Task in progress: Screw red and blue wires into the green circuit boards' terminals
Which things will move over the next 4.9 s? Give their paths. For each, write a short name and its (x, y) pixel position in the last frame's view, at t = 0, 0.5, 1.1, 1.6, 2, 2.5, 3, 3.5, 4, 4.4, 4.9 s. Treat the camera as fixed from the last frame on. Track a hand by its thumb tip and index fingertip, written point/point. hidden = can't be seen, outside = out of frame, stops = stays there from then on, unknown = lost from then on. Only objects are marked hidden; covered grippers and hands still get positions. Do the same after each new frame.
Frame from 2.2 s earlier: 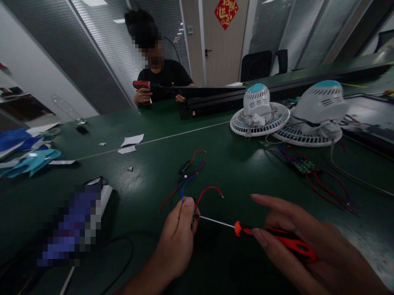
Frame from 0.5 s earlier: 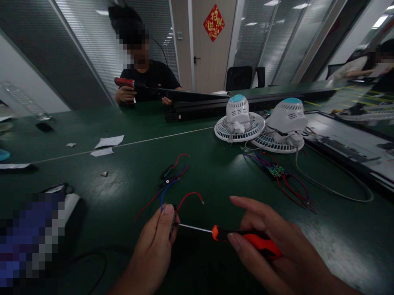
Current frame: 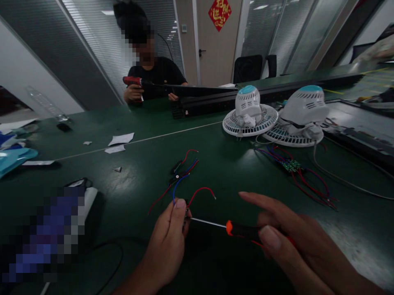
right hand: (264, 228)/(244, 198) (252, 225)/(240, 198) (253, 224)/(240, 199) (252, 226)/(240, 199) (250, 229)/(244, 198) (254, 224)/(238, 202) (252, 231)/(244, 197) (252, 233)/(243, 198) (252, 228)/(242, 196) (252, 233)/(245, 198) (255, 215)/(242, 194)

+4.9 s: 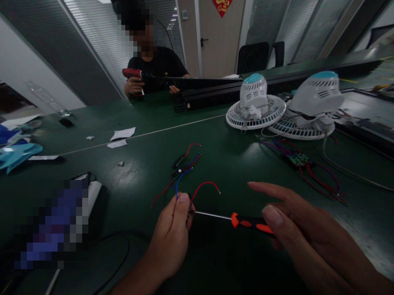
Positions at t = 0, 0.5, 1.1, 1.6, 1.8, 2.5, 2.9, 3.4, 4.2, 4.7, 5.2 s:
orange and black screwdriver: (251, 224) (250, 223) (249, 223) (249, 224) (249, 226) (245, 220) (236, 210) (225, 193) (228, 191) (253, 166) (296, 163)
green circuit board with red and blue wires: (189, 210) (190, 209) (190, 210) (190, 209) (190, 209) (188, 209) (185, 196) (188, 178) (180, 177) (187, 178) (187, 178)
green circuit board with red and blue wires: (298, 160) (298, 160) (298, 160) (298, 160) (298, 160) (298, 160) (298, 160) (298, 160) (298, 160) (298, 160) (265, 179)
left hand: (191, 190)/(194, 210) (189, 190)/(194, 209) (189, 190)/(194, 210) (187, 191)/(194, 212) (189, 191)/(194, 212) (189, 189)/(194, 210) (184, 184)/(190, 199) (190, 180)/(194, 179) (185, 177)/(185, 175) (210, 216)/(203, 206) (214, 237)/(212, 236)
right hand: (263, 210)/(248, 188) (260, 217)/(252, 187) (264, 217)/(247, 192) (254, 218)/(248, 189) (256, 224)/(250, 191) (249, 213)/(239, 216) (240, 209)/(233, 210) (227, 197)/(225, 192) (231, 196)/(229, 192) (250, 178)/(247, 170) (301, 166)/(299, 157)

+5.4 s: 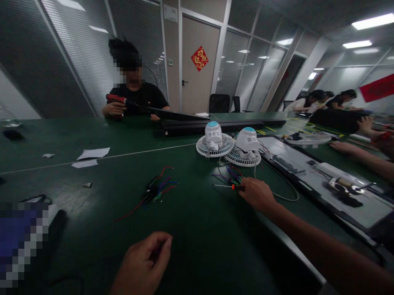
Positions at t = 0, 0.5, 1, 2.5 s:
orange and black screwdriver: (236, 188) (183, 227) (189, 223) (189, 239)
green circuit board with red and blue wires: (206, 203) (168, 228) (137, 233) (144, 239)
left hand: (172, 243)/(173, 245) (158, 219)/(167, 223) (138, 213)/(145, 226) (145, 211)/(152, 235)
right hand: (236, 189)/(236, 183) (173, 232)/(175, 233) (190, 221)/(189, 233) (192, 247)/(184, 237)

